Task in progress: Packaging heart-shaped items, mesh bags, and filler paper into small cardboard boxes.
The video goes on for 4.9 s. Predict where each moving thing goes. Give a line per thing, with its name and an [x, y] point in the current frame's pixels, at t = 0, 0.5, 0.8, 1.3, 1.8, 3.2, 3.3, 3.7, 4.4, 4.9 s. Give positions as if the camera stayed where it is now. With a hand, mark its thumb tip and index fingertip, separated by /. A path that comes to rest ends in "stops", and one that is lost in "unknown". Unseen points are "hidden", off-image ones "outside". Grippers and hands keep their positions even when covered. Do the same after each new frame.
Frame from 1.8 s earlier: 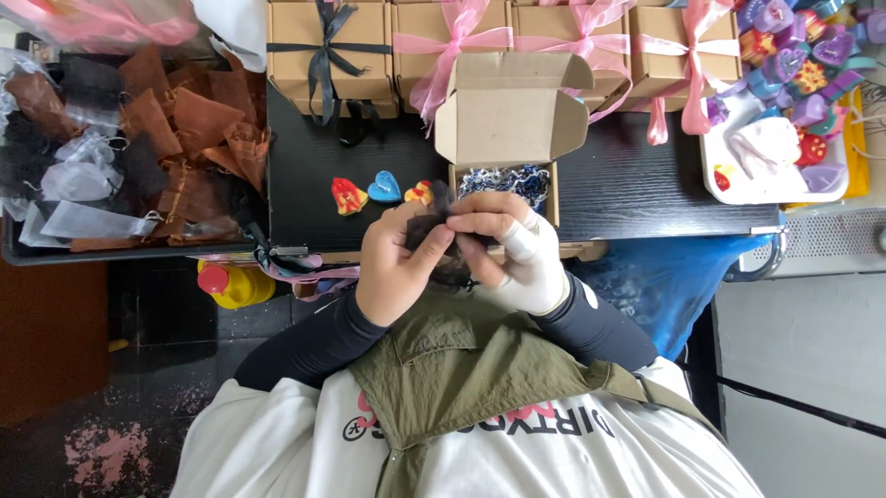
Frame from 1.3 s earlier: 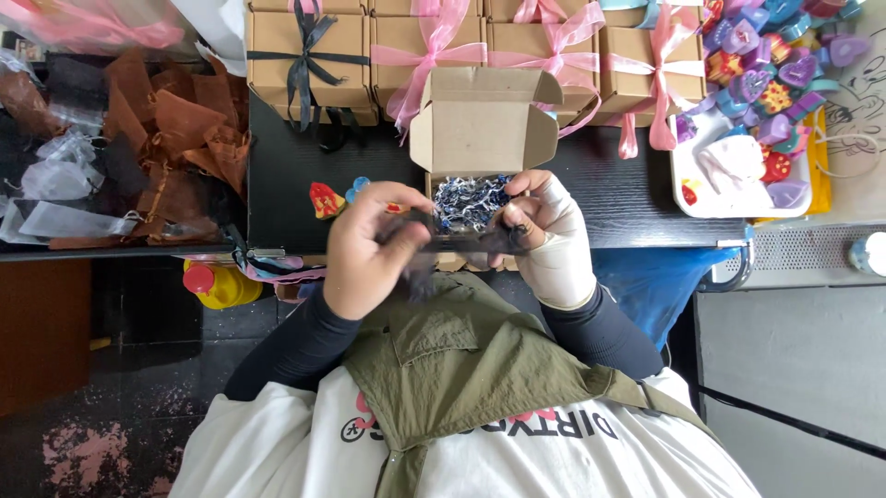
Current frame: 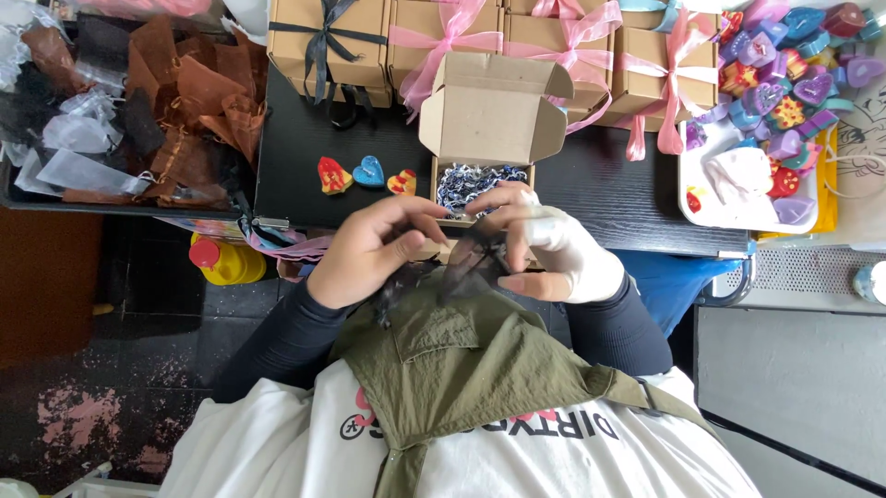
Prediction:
yellow and red heart: [401, 183] [401, 183] [401, 183] [422, 181] [460, 229] [498, 267] [489, 274] [490, 286] [498, 272] [516, 255]
black mesh bag: [468, 256] [411, 272] [356, 237] [370, 223] [431, 238] [486, 259] [484, 264] [485, 274] [490, 273] [511, 248]
left hand: [419, 229]/[433, 213] [438, 297]/[440, 304] [385, 239]/[382, 222] [377, 233]/[372, 198] [435, 250]/[443, 212] [477, 285]/[465, 252] [478, 259]/[459, 251] [477, 257]/[479, 258] [418, 229]/[442, 257] [501, 273]/[499, 250]
right hand: [510, 283]/[530, 267] [444, 281]/[453, 266] [411, 214]/[392, 154] [426, 206]/[433, 156] [440, 275]/[471, 216] [506, 255]/[513, 256] [501, 271]/[517, 263] [503, 262]/[494, 243] [579, 294]/[587, 286] [589, 221]/[586, 185]

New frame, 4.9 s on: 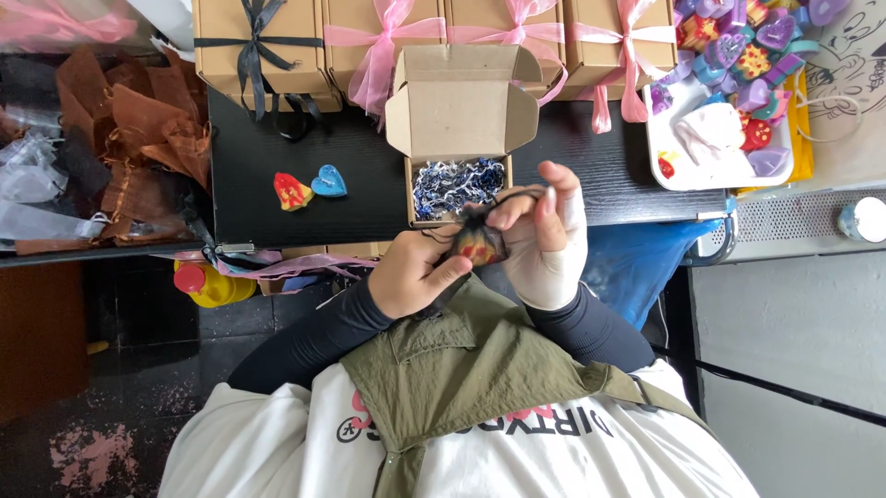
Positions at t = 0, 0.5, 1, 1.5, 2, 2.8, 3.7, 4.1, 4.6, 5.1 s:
yellow and red heart: [478, 249] [494, 211] [487, 194] stops
red and yellow heart: [292, 191] [292, 191] [292, 191] [292, 191] [289, 191] [495, 242] [526, 244] [481, 270] [478, 239] [488, 258]
black mesh bag: [476, 241] [499, 201] [487, 183] stops
black mesh bag: hidden hidden hidden hidden hidden [400, 243] [442, 201] [420, 209] [423, 214] [438, 232]
left hand: [472, 267]/[471, 242] [478, 260]/[458, 232] [436, 238]/[440, 232] [389, 226]/[355, 185] [316, 203]/[281, 172] [415, 216]/[397, 159] [435, 226]/[431, 225] [412, 210]/[407, 233] [432, 222]/[438, 224] [392, 195]/[428, 211]
right hand: [555, 203]/[548, 166] [492, 218]/[509, 166] [478, 199]/[483, 163] [490, 192]/[529, 163] [499, 205]/[514, 210] [517, 258]/[483, 224] [531, 268]/[512, 224] [480, 298]/[493, 256] [472, 263]/[492, 224] [497, 269]/[497, 233]

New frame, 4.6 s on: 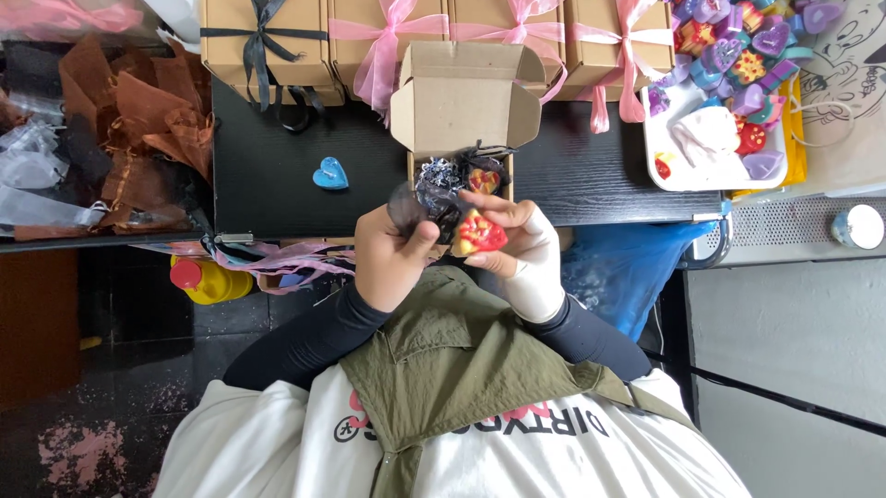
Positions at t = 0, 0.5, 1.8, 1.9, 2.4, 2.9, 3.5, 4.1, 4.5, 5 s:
red and yellow heart: [478, 235] [486, 255] [481, 229] [484, 224] [477, 223] [475, 242] [461, 287] [449, 281] [454, 290] [446, 254]
black mesh bag: [422, 210] [437, 229] [433, 222] [437, 219] [438, 214] [439, 240] [467, 268] [453, 272] [460, 282] [447, 243]
left hand: [431, 219]/[437, 221] [392, 191]/[427, 208] [441, 230]/[450, 219] [448, 243]/[460, 215] [448, 241]/[458, 221] [464, 271]/[467, 239] [444, 289]/[488, 269] [452, 253]/[460, 240] [402, 223]/[456, 202] [394, 198]/[433, 177]
right hand: [470, 260]/[491, 222] [495, 267]/[495, 231] [477, 248]/[482, 212] [481, 237]/[490, 200] [474, 227]/[478, 201] [468, 282]/[484, 252] [492, 279]/[502, 258] [474, 261]/[491, 252] [547, 295]/[559, 253] [475, 242]/[483, 192]

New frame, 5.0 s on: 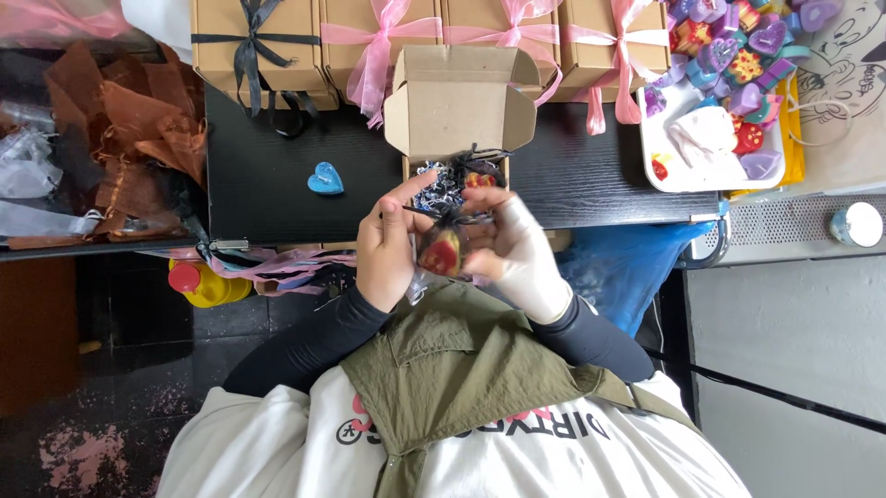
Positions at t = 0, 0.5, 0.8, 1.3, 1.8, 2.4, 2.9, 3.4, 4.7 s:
red and yellow heart: [442, 255] [452, 191] [440, 195] [436, 196] [428, 190] stops
blue heart: [325, 178] [325, 178] [325, 178] [325, 178] [325, 178] [327, 181] [352, 200] [466, 271] [472, 236]
black mesh bag: [443, 243] [454, 180] [439, 181] [435, 184] [429, 181] stops
left hand: [389, 199]/[428, 177] [430, 223]/[416, 203] [431, 223]/[421, 213] [424, 226]/[424, 219] [415, 228]/[395, 198] [351, 196]/[326, 160] [372, 210]/[341, 173] [470, 303]/[475, 252] [393, 215]/[412, 152]
right hand: [471, 242]/[478, 192] [444, 183]/[463, 132] [432, 179]/[446, 132] [436, 177]/[446, 141] [445, 185]/[469, 165] [433, 230]/[450, 195] [464, 227]/[489, 195] [488, 285]/[452, 232] [456, 270]/[459, 215]

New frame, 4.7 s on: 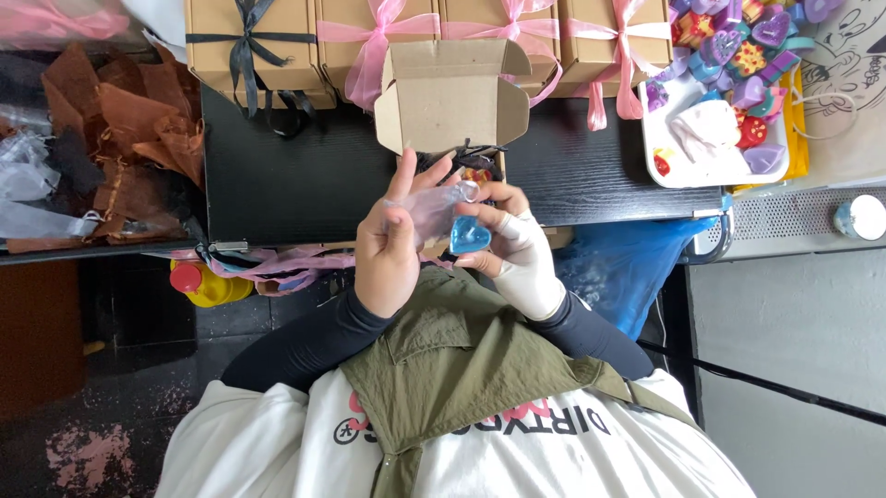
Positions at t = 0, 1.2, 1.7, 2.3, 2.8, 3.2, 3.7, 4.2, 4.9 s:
blue heart: [469, 235] [489, 290] [512, 274] [462, 257] [444, 252] [425, 267] [415, 259] [446, 234] [467, 201]
white mesh bag: [432, 210] [442, 271] [444, 259] [448, 255] [454, 239] [442, 259] [427, 257] [453, 227] [465, 194]
left hand: [391, 214]/[409, 152] [431, 268]/[451, 250] [448, 289]/[447, 251] [470, 284]/[455, 242] [475, 291]/[453, 228] [432, 209]/[459, 221] [393, 189]/[411, 185] [421, 173]/[429, 154] [410, 203]/[407, 195]
right hand: [455, 269]/[457, 214] [494, 326]/[472, 281] [500, 321]/[508, 259] [460, 292]/[482, 256] [468, 273]/[480, 258] [474, 260]/[489, 248] [512, 285]/[536, 271] [435, 259]/[443, 223] [471, 204]/[472, 177]

